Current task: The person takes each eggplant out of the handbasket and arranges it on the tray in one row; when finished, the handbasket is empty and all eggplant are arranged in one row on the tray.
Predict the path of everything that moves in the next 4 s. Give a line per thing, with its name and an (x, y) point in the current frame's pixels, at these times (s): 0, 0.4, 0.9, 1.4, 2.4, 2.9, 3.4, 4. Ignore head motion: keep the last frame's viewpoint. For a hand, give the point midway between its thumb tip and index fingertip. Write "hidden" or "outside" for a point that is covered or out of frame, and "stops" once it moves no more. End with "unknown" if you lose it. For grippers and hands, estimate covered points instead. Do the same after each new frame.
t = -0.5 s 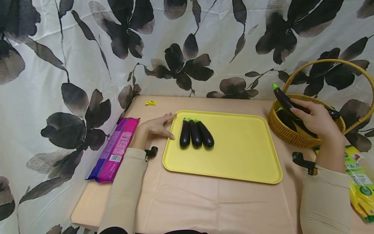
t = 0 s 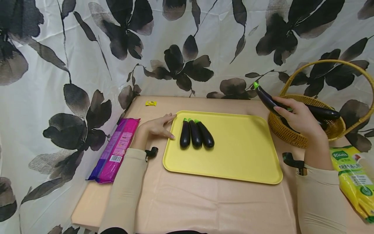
dark eggplant with green stem: (269, 102) (252, 105) (236, 114) (225, 124) (219, 132) (217, 134) stops
right hand: (274, 101) (258, 106) (240, 116) (229, 127) (218, 137) (215, 138) stops

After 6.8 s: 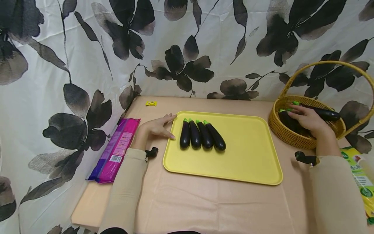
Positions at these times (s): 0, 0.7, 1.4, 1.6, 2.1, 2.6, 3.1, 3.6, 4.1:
dark eggplant with green stem: (289, 121) (286, 120) (285, 119) (285, 118) (295, 112) (288, 108) (272, 108) (259, 112) (249, 119)
right hand: (289, 108) (282, 114) (282, 113) (282, 112) (292, 103) (286, 100) (270, 102) (256, 107) (243, 116)

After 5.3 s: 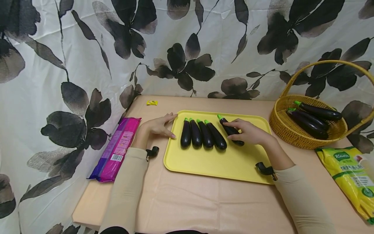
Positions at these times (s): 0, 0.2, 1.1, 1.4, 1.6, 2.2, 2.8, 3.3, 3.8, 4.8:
right hand: (225, 130) (224, 130) (223, 131) (223, 131) (223, 132) (234, 119) (278, 99) (299, 99) (303, 105) (302, 116)

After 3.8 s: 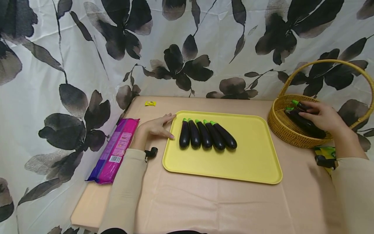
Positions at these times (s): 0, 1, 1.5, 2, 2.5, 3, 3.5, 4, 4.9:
long dark eggplant with pale tip: (306, 116) (306, 116) (304, 125) (304, 129) (300, 127) (296, 125) (291, 120) (275, 120) (252, 130)
right hand: (301, 106) (300, 116) (298, 121) (295, 122) (295, 117) (292, 109) (289, 105) (273, 107) (248, 120)

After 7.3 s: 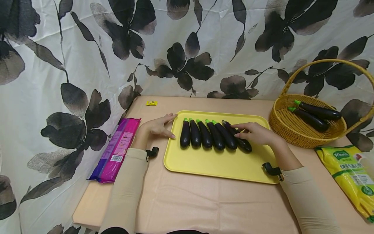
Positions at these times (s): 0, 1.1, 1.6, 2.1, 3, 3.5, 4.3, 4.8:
dark eggplant with green stem: (319, 111) (319, 111) (319, 111) (319, 111) (316, 112) (312, 113) (306, 119) (300, 121)
right hand: (233, 131) (264, 104) (286, 98) (301, 105) (301, 112) (301, 114) (301, 119) (297, 114)

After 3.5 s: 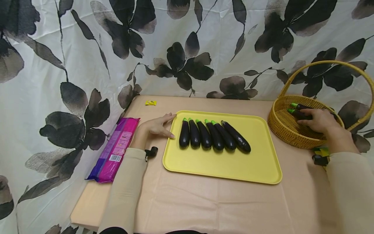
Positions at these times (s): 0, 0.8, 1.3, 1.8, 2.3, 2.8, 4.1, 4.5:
dark eggplant with green stem: (311, 112) (305, 118) (300, 120) (297, 111) (285, 111) (270, 115) (252, 132) (250, 136)
right hand: (299, 114) (300, 119) (295, 114) (295, 101) (284, 102) (267, 107) (245, 124) (243, 129)

